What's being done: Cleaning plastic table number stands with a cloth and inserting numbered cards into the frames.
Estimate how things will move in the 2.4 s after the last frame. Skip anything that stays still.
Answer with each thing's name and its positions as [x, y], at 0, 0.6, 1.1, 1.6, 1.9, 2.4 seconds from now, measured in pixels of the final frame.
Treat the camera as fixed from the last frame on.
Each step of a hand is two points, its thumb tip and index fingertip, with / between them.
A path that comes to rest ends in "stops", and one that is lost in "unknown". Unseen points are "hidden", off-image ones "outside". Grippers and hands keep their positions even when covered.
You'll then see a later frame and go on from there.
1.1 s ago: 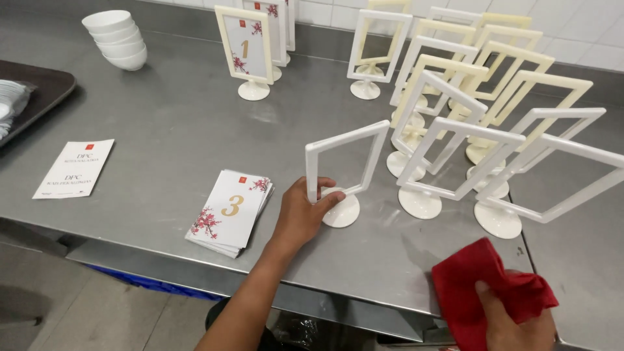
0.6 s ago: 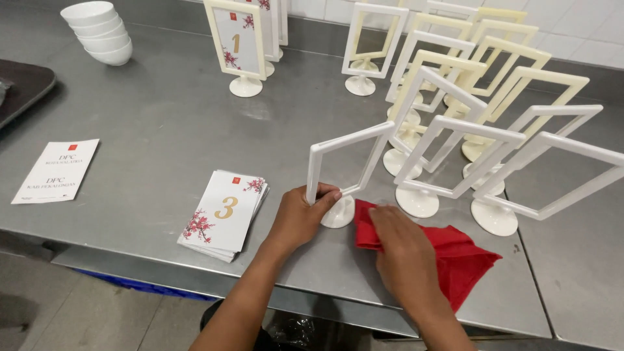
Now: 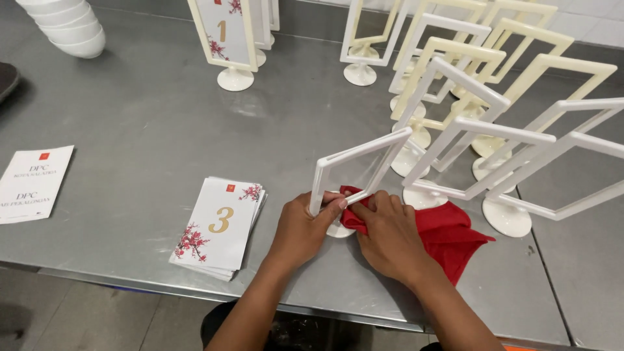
red cloth: [429, 234] [434, 248] [405, 263] [424, 244] [423, 267] [422, 243]
left hand: [345, 200]/[344, 201] [343, 201]/[345, 201] [341, 200]/[344, 202] [343, 198]/[342, 198] [336, 197]/[339, 205] [328, 212]/[341, 200]
right hand: [365, 232]/[351, 212] [381, 250]/[353, 214] [336, 256]/[325, 230] [369, 235]/[350, 204] [363, 269]/[348, 225] [381, 217]/[384, 209]

